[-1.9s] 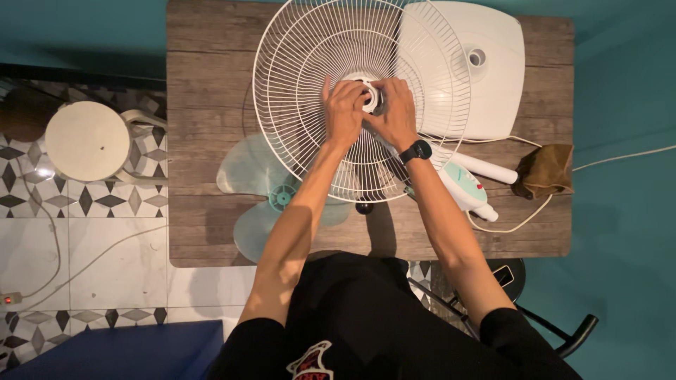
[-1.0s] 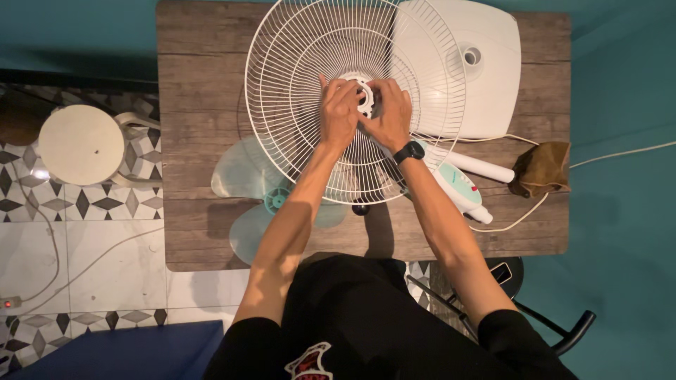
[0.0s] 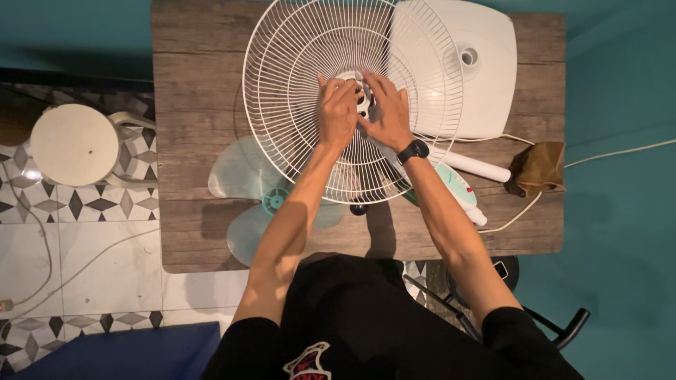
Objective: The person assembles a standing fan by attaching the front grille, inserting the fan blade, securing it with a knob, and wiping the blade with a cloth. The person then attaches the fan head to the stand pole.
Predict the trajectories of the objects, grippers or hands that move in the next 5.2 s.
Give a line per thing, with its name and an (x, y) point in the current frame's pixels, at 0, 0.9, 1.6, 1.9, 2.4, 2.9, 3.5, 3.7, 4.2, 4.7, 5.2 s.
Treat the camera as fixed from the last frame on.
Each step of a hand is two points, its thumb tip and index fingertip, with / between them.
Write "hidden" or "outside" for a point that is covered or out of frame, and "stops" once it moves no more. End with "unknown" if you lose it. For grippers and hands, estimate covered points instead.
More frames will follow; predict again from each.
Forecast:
white wire fan grille with motor head: (353, 95) (354, 95) (350, 86) (351, 86) (355, 86) (363, 87) (372, 88) (371, 91) (374, 98) (382, 82) (381, 74)
white plastic locking ring: (358, 98) (359, 98) (356, 92) (356, 91) (360, 90) (364, 90) (372, 84) (374, 80) (374, 86) (376, 74) (373, 68)
translucent teal fan blade: (274, 199) (274, 199) (274, 199) (274, 199) (274, 199) (274, 199) (274, 199) (284, 201) (282, 201) (225, 237) (285, 146)
left hand: (355, 95)/(358, 88) (355, 94)/(357, 87) (356, 92)/(355, 83) (356, 90)/(355, 81) (360, 87)/(354, 82) (350, 98)/(359, 80) (274, 179)/(263, 162) (295, 202)/(269, 181) (295, 213)/(279, 186) (244, 253)/(197, 227) (277, 184)/(247, 123)
right hand: (352, 119)/(365, 74) (352, 113)/(366, 81) (347, 105)/(365, 78) (348, 107)/(363, 76) (362, 99)/(368, 76) (361, 95)/(361, 76) (372, 81)/(376, 69) (372, 78)/(378, 66) (370, 81)/(378, 71) (373, 75)/(377, 61) (365, 94)/(379, 56)

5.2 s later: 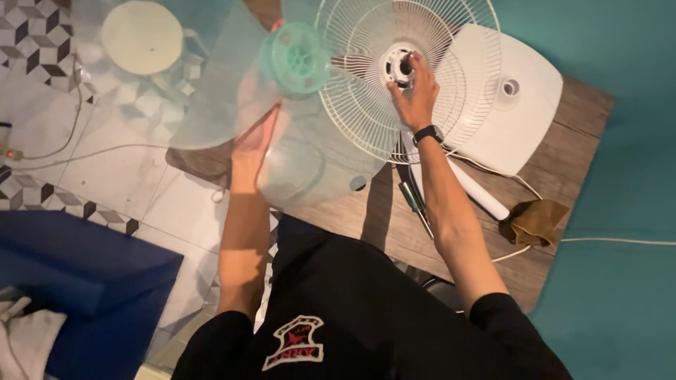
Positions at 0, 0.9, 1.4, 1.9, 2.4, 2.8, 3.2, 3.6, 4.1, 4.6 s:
white wire fan grille with motor head: (406, 66) (400, 57) (395, 55) (397, 61) (392, 62) (392, 62) (393, 66) (393, 60) stops
translucent teal fan blade: (296, 60) (409, 21) (394, 66) (399, 56) (393, 66) (393, 72) (397, 66) (397, 66) (401, 48) (402, 46)
left hand: (275, 80)/(275, 30) (367, 29)/(392, 19) (380, 60)/(375, 76) (389, 83)/(388, 29) (393, 94)/(402, 43) (376, 58)/(379, 24) (321, 28)/(308, 4) (331, 20)/outside (336, 10)/outside (342, 15)/outside
right hand: (389, 85)/(412, 57) (382, 87)/(420, 62) (381, 87)/(419, 62) (391, 92)/(408, 85) (416, 114)/(421, 105) (411, 119)/(414, 120) (418, 109)/(440, 97) (381, 80)/(412, 48) (387, 61)/(414, 25) (388, 59)/(415, 24)

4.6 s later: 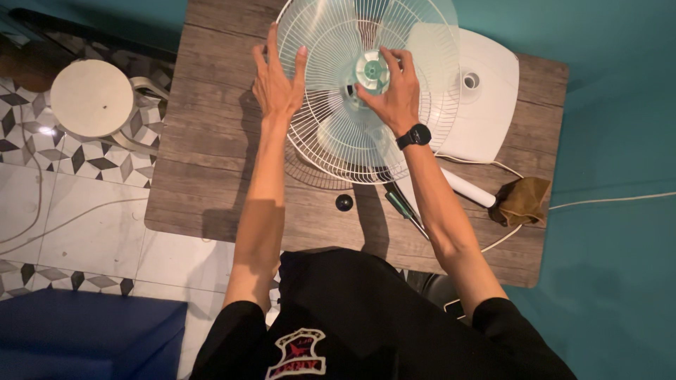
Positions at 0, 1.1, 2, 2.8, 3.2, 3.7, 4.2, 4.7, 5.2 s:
white wire fan grille with motor head: (364, 81) (358, 88) (358, 94) (363, 93) (358, 90) stops
translucent teal fan blade: (372, 71) (373, 72) (367, 77) (369, 82) (367, 81) (365, 81) (362, 85) (362, 81) (363, 74)
left hand: (303, 50)/(273, 24) (348, 113)/(344, 75) (348, 110)/(353, 89) (336, 107)/(335, 103) (369, 88)/(374, 69) (364, 90)/(366, 77) (363, 109)/(367, 54) (360, 105)/(368, 52) (358, 100)/(370, 47)
right hand: (360, 86)/(381, 48) (362, 88)/(380, 51) (354, 100)/(372, 54) (354, 98)/(380, 60) (430, 102)/(449, 85) (448, 131)/(454, 126) (391, 105)/(392, 102) (388, 119)/(389, 101) (381, 132)/(390, 113)

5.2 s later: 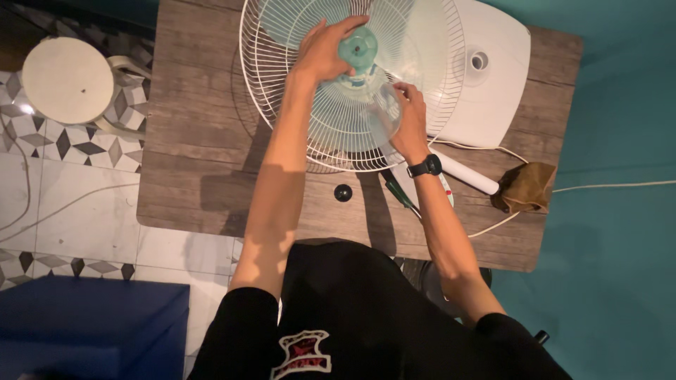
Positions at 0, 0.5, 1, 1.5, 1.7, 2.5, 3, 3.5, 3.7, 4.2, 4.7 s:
white wire fan grille with motor head: (353, 63) (359, 62) (339, 78) (321, 103) (324, 112) (318, 115) (315, 112) (319, 111) (316, 107) (313, 106) (316, 112)
translucent teal fan blade: (358, 49) (371, 57) (339, 76) (314, 113) (315, 122) (308, 135) (309, 132) (310, 133) (307, 130) stops
left hand: (354, 77)/(365, 18) (359, 76)/(375, 20) (343, 102)/(342, 46) (320, 136)/(312, 94) (319, 145)/(311, 107) (322, 151)/(295, 119) (304, 154)/(308, 121) (318, 152)/(303, 120) (321, 144)/(296, 116) (315, 147)/(302, 116) (317, 147)/(298, 113)
right hand: (378, 111)/(388, 91) (361, 63)/(374, 29) (426, 58)/(459, 44) (418, 78)/(410, 89) (413, 86)/(407, 97) (400, 76)/(391, 89) (390, 70)/(377, 85) (396, 70)/(381, 86) stops

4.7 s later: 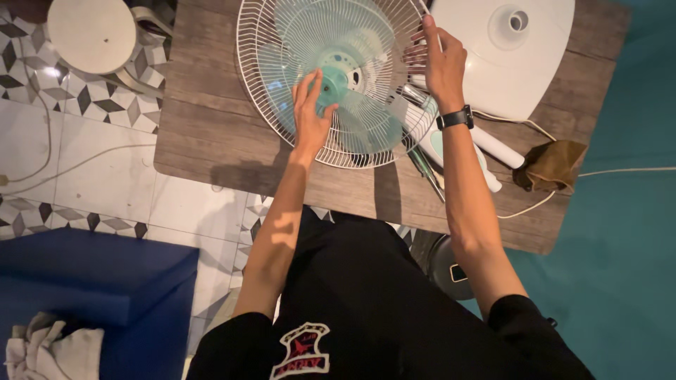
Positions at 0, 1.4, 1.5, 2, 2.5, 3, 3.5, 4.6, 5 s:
round black knob: hidden (374, 169) (385, 174) (338, 120) (333, 92) (327, 85) stops
left hand: (337, 108)/(321, 68) (346, 111)/(338, 73) (346, 112)/(338, 74) (327, 98)/(334, 74) (334, 106)/(330, 84) (327, 98)/(322, 78) (334, 99)/(330, 79) (331, 102)/(333, 80) (333, 97)/(329, 77)
right hand: (429, 17)/(413, 41) (365, 165)/(382, 155) (373, 166)/(391, 159) (334, 130)/(346, 113) (337, 105)/(337, 83) (342, 100)/(354, 83) (342, 102)/(354, 87) (350, 92)/(359, 93) (350, 91)/(359, 92)

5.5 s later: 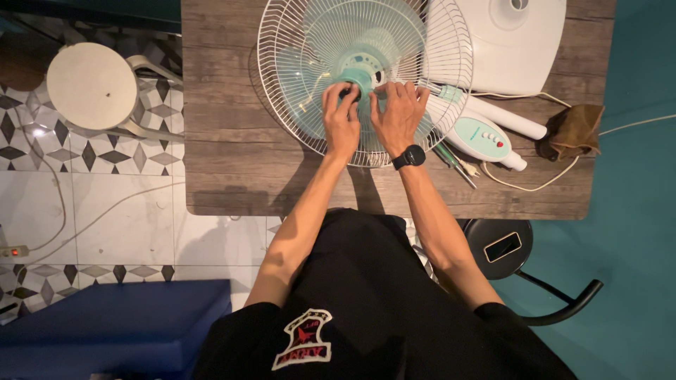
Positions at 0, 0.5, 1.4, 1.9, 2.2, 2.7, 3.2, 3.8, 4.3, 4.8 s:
left hand: (355, 104)/(355, 86) (358, 96)/(342, 86) (350, 86)/(340, 99) (348, 82)/(343, 105) (354, 91)/(338, 89) (350, 84)/(339, 100) (346, 88)/(346, 110) (359, 104)/(344, 90) (362, 93)/(343, 104) (363, 100)/(348, 81)
right hand: (372, 93)/(381, 92) (372, 94)/(381, 91) (356, 106)/(374, 88) (358, 108)/(373, 88) (359, 102)/(373, 87) (356, 104)/(373, 88) (356, 105)/(373, 88) (364, 94)/(375, 89) (368, 94)/(374, 89) (374, 95)/(374, 87)

